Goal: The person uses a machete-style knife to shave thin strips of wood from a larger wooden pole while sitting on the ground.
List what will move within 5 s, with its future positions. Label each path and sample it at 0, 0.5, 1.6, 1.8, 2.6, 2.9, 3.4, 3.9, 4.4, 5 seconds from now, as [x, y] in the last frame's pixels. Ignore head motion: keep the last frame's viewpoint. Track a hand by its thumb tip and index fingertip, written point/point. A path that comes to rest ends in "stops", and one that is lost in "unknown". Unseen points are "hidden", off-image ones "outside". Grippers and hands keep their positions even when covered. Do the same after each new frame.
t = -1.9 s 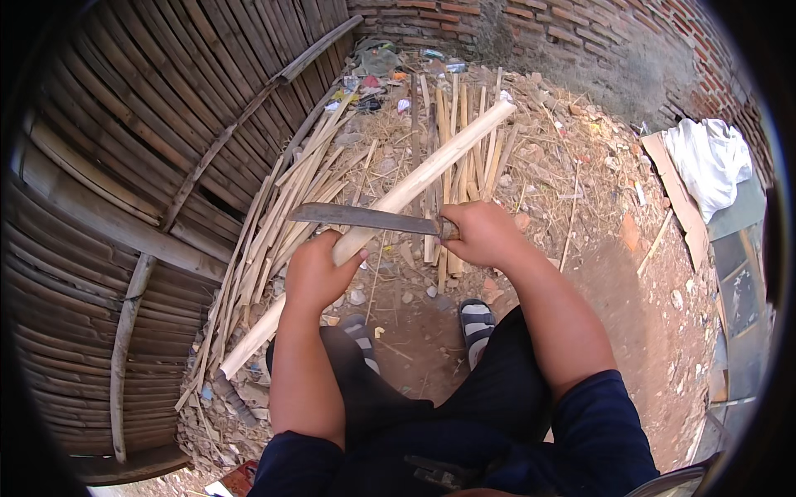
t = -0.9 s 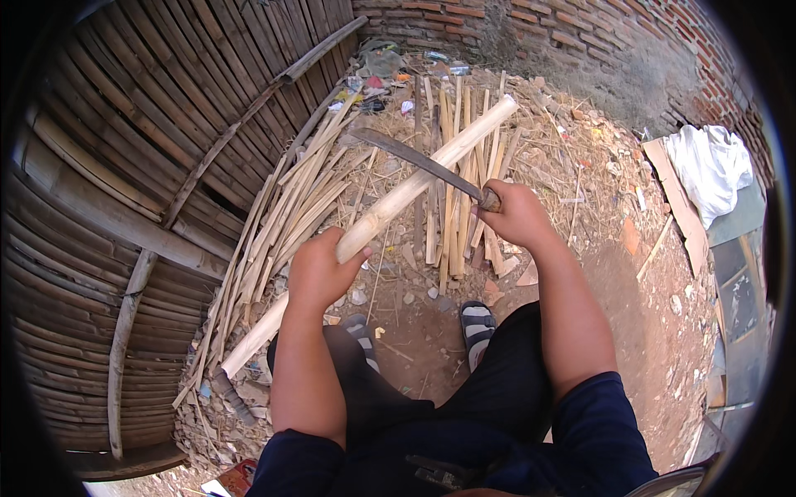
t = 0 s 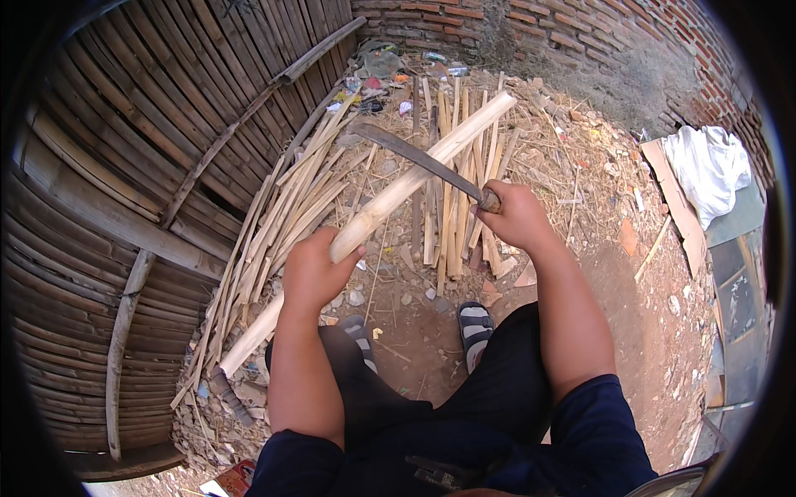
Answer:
machete: [432, 164] [421, 175] [397, 201] [427, 169] [466, 151] [396, 202] [457, 155] [404, 192] [400, 196] [440, 161]
right hand: [477, 213]/[488, 202] [472, 216]/[480, 207] [460, 232]/[469, 216] [476, 216]/[486, 205] [492, 202]/[503, 196] [456, 232]/[468, 219] [483, 206]/[496, 199] [462, 226]/[469, 211] [455, 230]/[467, 217] [481, 211]/[492, 201]

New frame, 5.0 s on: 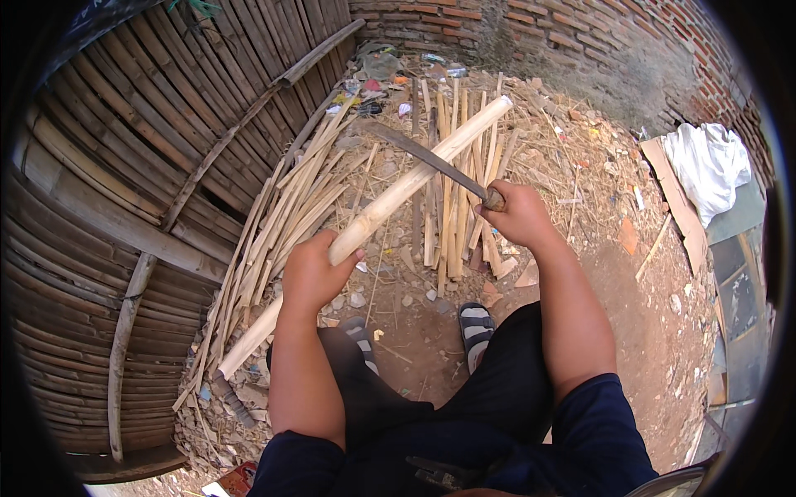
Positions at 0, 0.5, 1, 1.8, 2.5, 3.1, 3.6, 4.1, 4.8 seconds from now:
machete: [439, 163] [419, 182] [381, 222] [384, 220] [383, 226] [401, 201] [462, 155] [409, 199] [397, 206]
right hand: [480, 212]/[491, 202] [475, 220]/[483, 207] [448, 242]/[458, 227] [451, 241]/[460, 225] [455, 245]/[458, 226] [457, 234]/[469, 221] [490, 206]/[502, 199] [464, 231]/[471, 216] [461, 233]/[469, 218]

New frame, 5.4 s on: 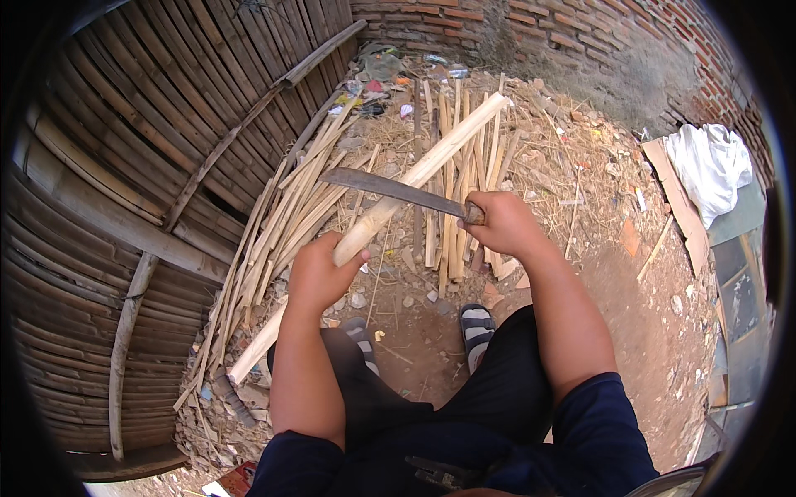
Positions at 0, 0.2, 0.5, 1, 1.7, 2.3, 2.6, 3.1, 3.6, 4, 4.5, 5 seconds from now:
machete: [407, 193] [393, 212] [446, 157] [467, 151] [421, 181] [399, 196] [381, 216] [382, 201] [369, 206] [370, 214] [359, 223] [368, 214]
long pale split bamboo pole: [372, 222] [374, 224] [377, 219] [378, 222] [388, 225] [385, 222] [385, 222] [387, 221] [390, 219] [396, 218] [394, 218] [389, 217]
left hand: [367, 256]/[344, 247] [369, 254]/[347, 246] [371, 253]/[347, 245] [370, 256]/[347, 247] [383, 267]/[359, 263] [383, 268]/[357, 258] [382, 266]/[357, 253] [384, 266]/[357, 252] [386, 261]/[358, 245] [377, 255]/[366, 245] [369, 254]/[364, 241] [360, 257]/[354, 239]
right hand: [467, 226]/[476, 212] [460, 233]/[469, 218] [480, 210]/[492, 201] [498, 205]/[511, 198] [472, 225]/[486, 214] [456, 238]/[467, 222] [445, 245]/[454, 227] [438, 244]/[447, 225] [428, 252]/[434, 230] [436, 255]/[439, 234] [431, 251]/[433, 234] [441, 240]/[441, 219]

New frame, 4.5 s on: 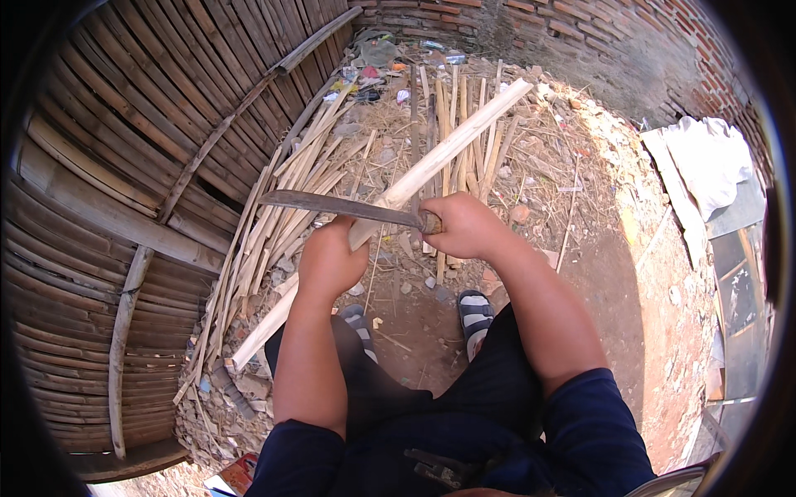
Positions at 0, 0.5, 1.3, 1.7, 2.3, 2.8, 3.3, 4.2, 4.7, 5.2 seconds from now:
machete: [354, 209] [363, 199] [388, 169] [396, 164] [463, 123] [468, 124] [561, 121] [345, 204] [382, 165] [385, 161]
long pale split bamboo pole: [389, 203] [384, 202] [383, 199] [381, 200] [366, 218] [384, 213] [454, 169] [462, 90] [476, 110] [468, 110]
left hand: [364, 239]/[359, 226] [355, 243]/[349, 225] [347, 241]/[341, 223] [345, 245]/[340, 226] [332, 262]/[326, 245] [332, 267]/[325, 242] [293, 270]/[279, 253] [337, 250]/[322, 241] [348, 251]/[329, 246] [348, 252]/[330, 245]
right hand: [428, 236]/[429, 219] [438, 225]/[438, 204] [461, 210]/[463, 195] [459, 206]/[466, 194] [445, 167]/[446, 173] [450, 161]/[448, 166] [523, 137]/[519, 142] [411, 231]/[422, 212] [439, 217]/[452, 204] [441, 214]/[452, 199]

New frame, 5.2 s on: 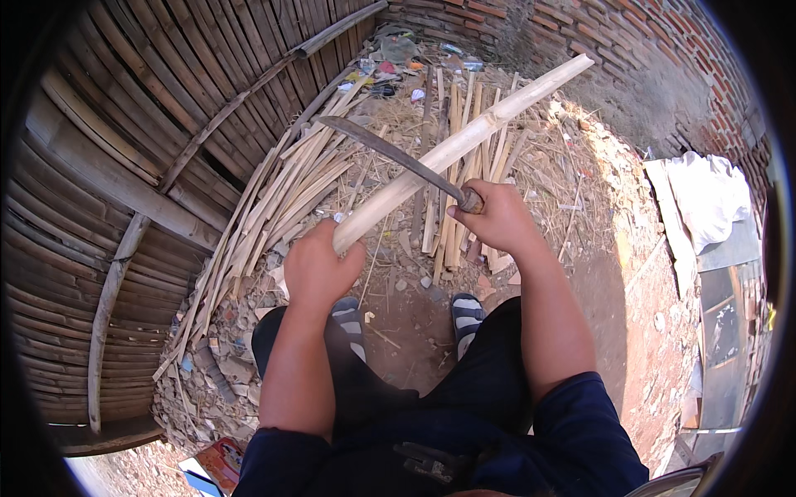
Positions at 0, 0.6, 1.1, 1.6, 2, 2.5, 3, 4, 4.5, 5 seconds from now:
machete: [403, 158] [377, 186] [394, 168] [384, 179] [361, 213] [376, 194] [372, 203] [372, 199] [382, 187] [398, 167]
long pale split bamboo pole: [491, 119] [486, 97] [483, 105] [482, 119] [488, 126] [484, 129] [486, 129] [482, 123] [484, 120] [476, 120]
right hand: [452, 217]/[463, 203] [440, 231]/[450, 212] [446, 223]/[453, 206] [440, 226]/[444, 204] [428, 241]/[433, 220] [437, 232]/[442, 210] [434, 235]/[441, 213] [436, 227]/[444, 206] [439, 229]/[447, 211] [445, 221]/[453, 204]

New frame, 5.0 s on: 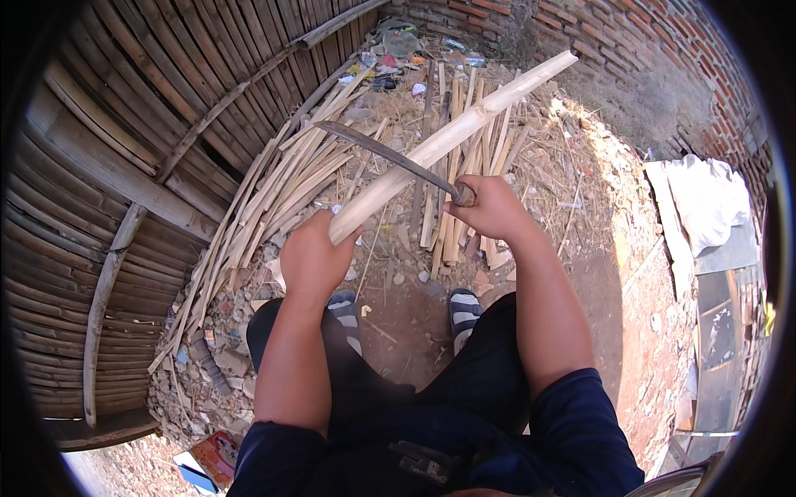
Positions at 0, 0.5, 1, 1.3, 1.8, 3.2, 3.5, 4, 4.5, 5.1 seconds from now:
machete: [399, 158] [404, 154] [386, 170] [367, 202] [370, 193] [345, 222] [360, 189] [361, 198] [384, 174] [352, 211]
long pale split bamboo pole: [480, 113] [482, 111] [488, 106] [494, 107] [496, 107] [474, 98] [476, 94] [485, 97] [486, 110] [485, 107]
left hand: [357, 231]/[333, 226] [358, 231]/[333, 229] [366, 236]/[343, 233] [373, 234]/[349, 234] [376, 233]/[355, 234] [379, 240]/[363, 227] [378, 242]/[362, 233] [367, 241]/[355, 230] [366, 245]/[356, 233] [361, 244]/[352, 233]
right hand: [446, 213]/[454, 197] [452, 207]/[463, 195] [441, 217]/[449, 202] [436, 227]/[442, 207] [433, 231]/[439, 214] [424, 233]/[425, 216] [427, 229]/[429, 212] [434, 224]/[437, 210] [441, 224]/[444, 209] [431, 228]/[435, 211]

